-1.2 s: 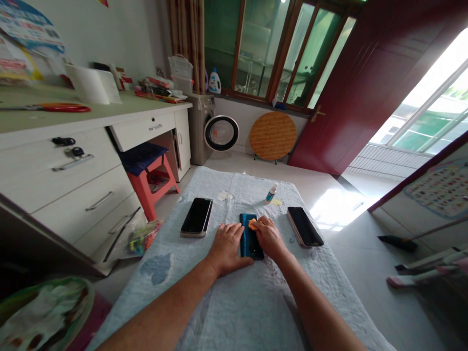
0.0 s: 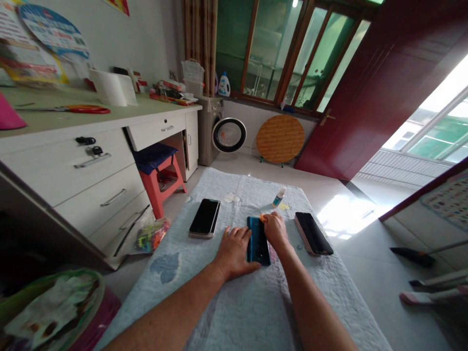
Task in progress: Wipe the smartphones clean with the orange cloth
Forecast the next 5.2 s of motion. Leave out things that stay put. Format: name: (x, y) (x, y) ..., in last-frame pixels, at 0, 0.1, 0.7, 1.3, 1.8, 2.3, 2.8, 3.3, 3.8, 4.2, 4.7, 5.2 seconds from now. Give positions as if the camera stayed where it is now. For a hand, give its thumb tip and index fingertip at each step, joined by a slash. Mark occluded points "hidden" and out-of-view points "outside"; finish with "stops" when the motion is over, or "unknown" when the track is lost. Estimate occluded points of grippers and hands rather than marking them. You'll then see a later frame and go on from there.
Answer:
orange cloth: (264, 218) (263, 218) (248, 216) (262, 216) (265, 217) (249, 216) (248, 235) (252, 229) (252, 235) (250, 236) (253, 217) (256, 216)
left hand: (261, 268)/(253, 233) (261, 268)/(254, 233) (261, 267)/(255, 233) (260, 268)/(254, 233) (260, 267)/(255, 233) (260, 268)/(256, 233) (258, 266)/(247, 221) (259, 267)/(251, 224) (258, 266)/(249, 223) (258, 266)/(251, 224) (262, 267)/(253, 224) (260, 266)/(253, 232)
right hand: (266, 219)/(261, 223) (266, 220)/(262, 222) (249, 217)/(245, 220) (263, 219)/(259, 221) (268, 221)/(262, 222) (251, 219)/(247, 220) (250, 238)/(243, 244) (254, 231)/(247, 232) (255, 236)/(247, 240) (252, 236)/(244, 238) (255, 219)/(250, 220) (258, 219)/(252, 219)

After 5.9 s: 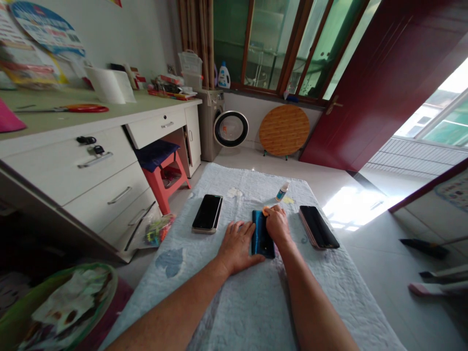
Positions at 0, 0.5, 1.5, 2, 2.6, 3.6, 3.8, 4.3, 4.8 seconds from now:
orange cloth: (266, 212) (256, 212) (269, 210) (269, 213) (260, 215) (260, 219) (262, 219) (265, 222) (260, 219)
right hand: (269, 214)/(262, 214) (259, 216)/(253, 217) (271, 214)/(266, 215) (271, 217)/(266, 217) (263, 218)/(256, 219) (263, 220)/(258, 223) (265, 221)/(259, 224) (267, 223)/(263, 224) (263, 221)/(258, 222)

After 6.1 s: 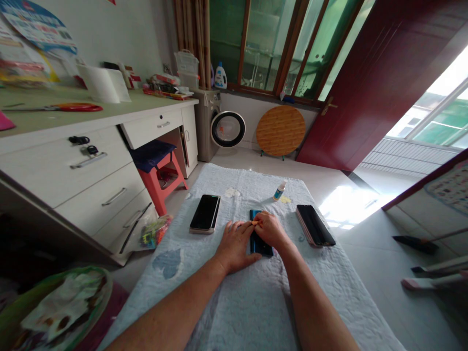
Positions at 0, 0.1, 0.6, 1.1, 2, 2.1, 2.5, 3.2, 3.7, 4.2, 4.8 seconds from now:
orange cloth: (254, 222) (256, 223) (260, 218) (255, 219) (261, 225) (263, 223) (266, 222) (267, 221) (263, 222) (257, 221) (265, 220)
right hand: (258, 225)/(255, 226) (258, 225)/(255, 227) (263, 220)/(259, 221) (258, 222)/(253, 225) (263, 226)/(259, 229) (265, 224)/(261, 228) (269, 221)/(266, 225) (269, 221)/(266, 226) (265, 222)/(262, 227) (259, 223)/(255, 224) (266, 220)/(263, 222)

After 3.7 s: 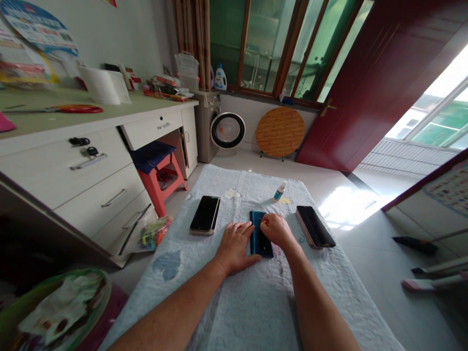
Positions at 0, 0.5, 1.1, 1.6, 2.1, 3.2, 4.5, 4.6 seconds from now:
orange cloth: (263, 223) (257, 222) (265, 221) (269, 218) (266, 213) (274, 251) (297, 236) (297, 236)
right hand: (265, 224)/(262, 228) (259, 224)/(255, 226) (266, 221)/(263, 223) (272, 219)/(269, 221) (268, 217)/(262, 214) (277, 252)/(270, 257) (275, 237)/(266, 233) (273, 236)/(265, 234)

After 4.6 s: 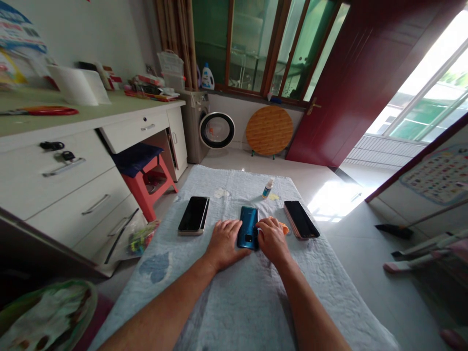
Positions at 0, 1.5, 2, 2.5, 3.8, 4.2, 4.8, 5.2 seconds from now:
orange cloth: (283, 229) (283, 229) (283, 229) (275, 234) (242, 212) (243, 207) (238, 205) (246, 204)
left hand: (251, 252)/(244, 224) (231, 234)/(236, 216) (235, 234)/(239, 217) (250, 255)/(242, 222) (249, 251)/(242, 229) stops
right hand: (261, 232)/(254, 230) (252, 245)/(254, 231) (243, 245)/(250, 238) (269, 231)/(267, 229) (241, 220)/(237, 216) (246, 212)/(240, 212) (241, 208)/(237, 210) (250, 207)/(246, 207)

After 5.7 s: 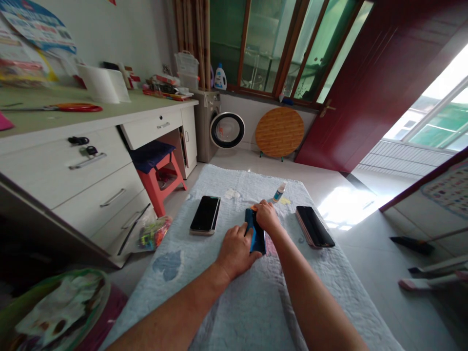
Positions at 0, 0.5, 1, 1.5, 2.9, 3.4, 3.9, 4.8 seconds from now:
blue smartphone: (254, 232) (254, 231) (255, 231) (255, 231) (251, 221) (257, 226) (257, 228) (259, 229)
orange cloth: (255, 208) (265, 221) (268, 245) (281, 228) (288, 236) stops
left hand: (262, 254)/(254, 232) (262, 254)/(254, 231) (262, 253)/(253, 231) (260, 251)/(253, 228) (257, 237)/(255, 220) (255, 243)/(253, 220) (244, 243)/(254, 221) (244, 235)/(253, 219)
right hand: (258, 211)/(253, 211) (268, 224)/(263, 225) (271, 247)/(267, 252) (282, 233)/(277, 227) (263, 234)/(256, 225) (262, 234)/(260, 227) (252, 239)/(261, 223) (261, 244)/(265, 221)

